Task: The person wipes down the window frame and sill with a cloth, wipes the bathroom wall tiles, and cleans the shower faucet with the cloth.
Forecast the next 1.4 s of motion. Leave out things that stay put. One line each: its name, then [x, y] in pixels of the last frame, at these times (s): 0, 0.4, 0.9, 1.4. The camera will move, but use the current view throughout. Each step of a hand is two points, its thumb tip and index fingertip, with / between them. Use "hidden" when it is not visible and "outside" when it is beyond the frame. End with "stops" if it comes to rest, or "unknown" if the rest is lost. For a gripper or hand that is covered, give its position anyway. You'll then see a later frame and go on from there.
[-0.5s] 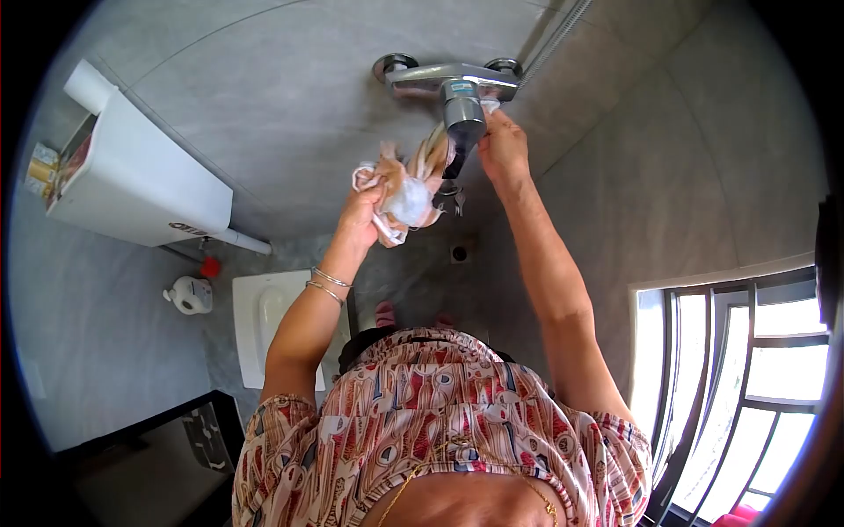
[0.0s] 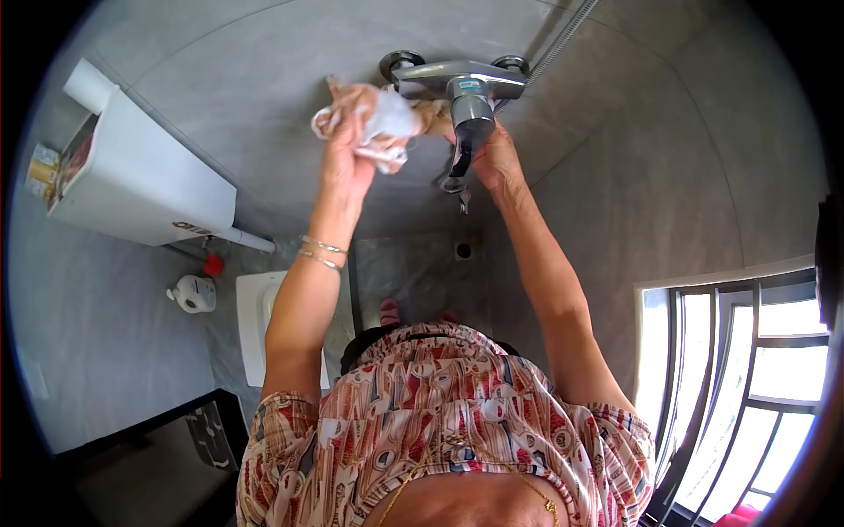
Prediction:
white and peach cloth: [384, 123] [421, 118] [477, 217] outside
left hand: [354, 111]/[358, 101] [421, 97]/[410, 93] [444, 228]/[448, 214] outside
right hand: [472, 120]/[464, 108] [476, 129]/[471, 114] [542, 165]/[540, 156] outside

